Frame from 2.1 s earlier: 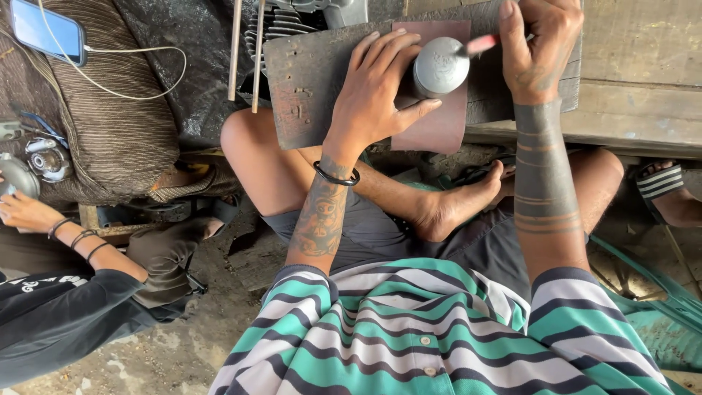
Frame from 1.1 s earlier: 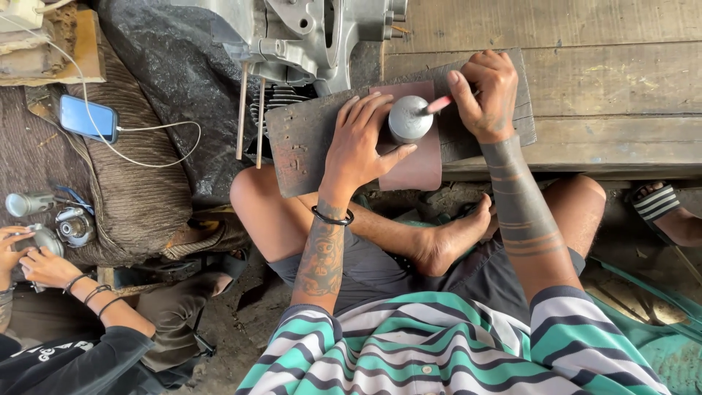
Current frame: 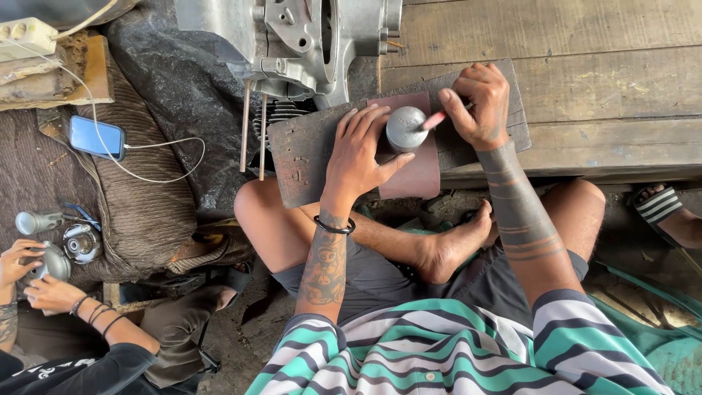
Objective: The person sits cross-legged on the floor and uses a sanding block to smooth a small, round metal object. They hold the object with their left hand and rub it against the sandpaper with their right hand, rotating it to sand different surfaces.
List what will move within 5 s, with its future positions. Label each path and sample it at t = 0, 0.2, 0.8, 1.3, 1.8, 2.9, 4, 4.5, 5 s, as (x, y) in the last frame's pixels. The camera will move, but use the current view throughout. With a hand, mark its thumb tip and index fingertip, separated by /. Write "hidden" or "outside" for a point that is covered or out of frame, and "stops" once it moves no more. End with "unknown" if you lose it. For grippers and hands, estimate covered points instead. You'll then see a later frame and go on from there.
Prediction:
small red-handled brush: (433, 120) (433, 121) (433, 112) (433, 119) (432, 108) (433, 114) (432, 112) (432, 102) (432, 112)

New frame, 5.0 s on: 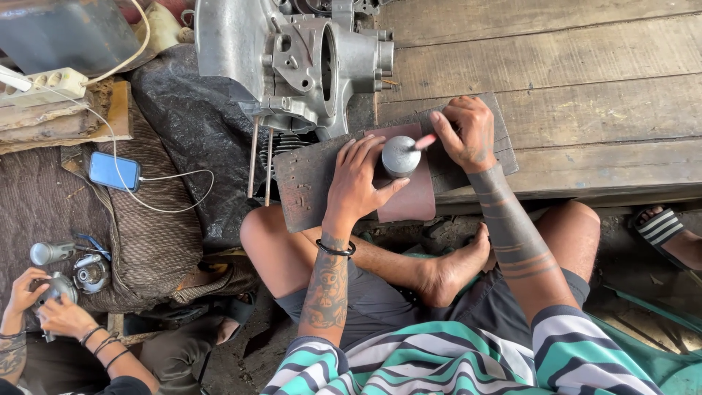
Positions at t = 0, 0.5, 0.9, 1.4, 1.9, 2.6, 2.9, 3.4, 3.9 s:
right hand: (433, 114)/(448, 132) (428, 126)/(444, 136) (426, 120)/(446, 130) (421, 137)/(441, 136) (423, 130)/(445, 132) (437, 110)/(455, 131) stops

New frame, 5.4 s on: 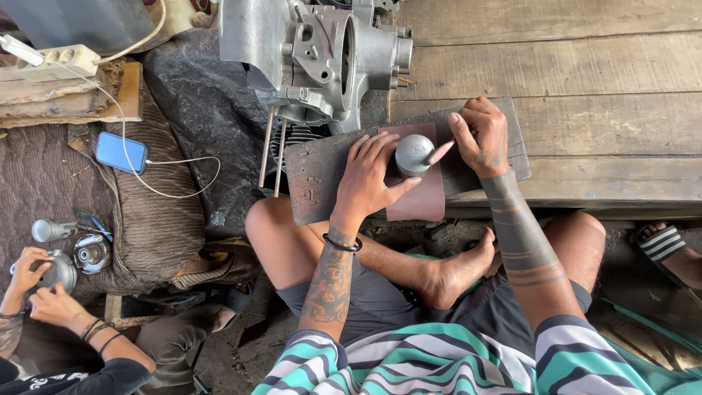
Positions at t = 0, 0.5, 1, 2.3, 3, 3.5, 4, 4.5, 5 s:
small red-handled brush: (441, 151) (442, 144) (444, 133) (441, 157) (442, 146) (442, 152) (442, 135) (441, 130) (442, 146)

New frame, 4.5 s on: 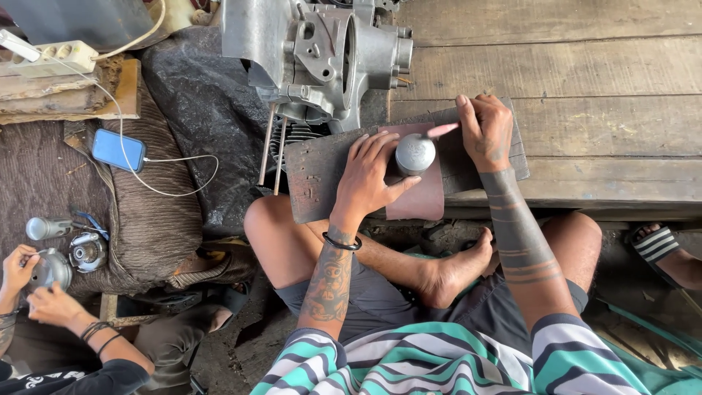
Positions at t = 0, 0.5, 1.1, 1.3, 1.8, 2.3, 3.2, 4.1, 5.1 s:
small red-handled brush: (442, 129) (442, 146) (442, 148) (443, 144) (442, 133) (443, 153) (443, 149) (443, 152) (444, 146)

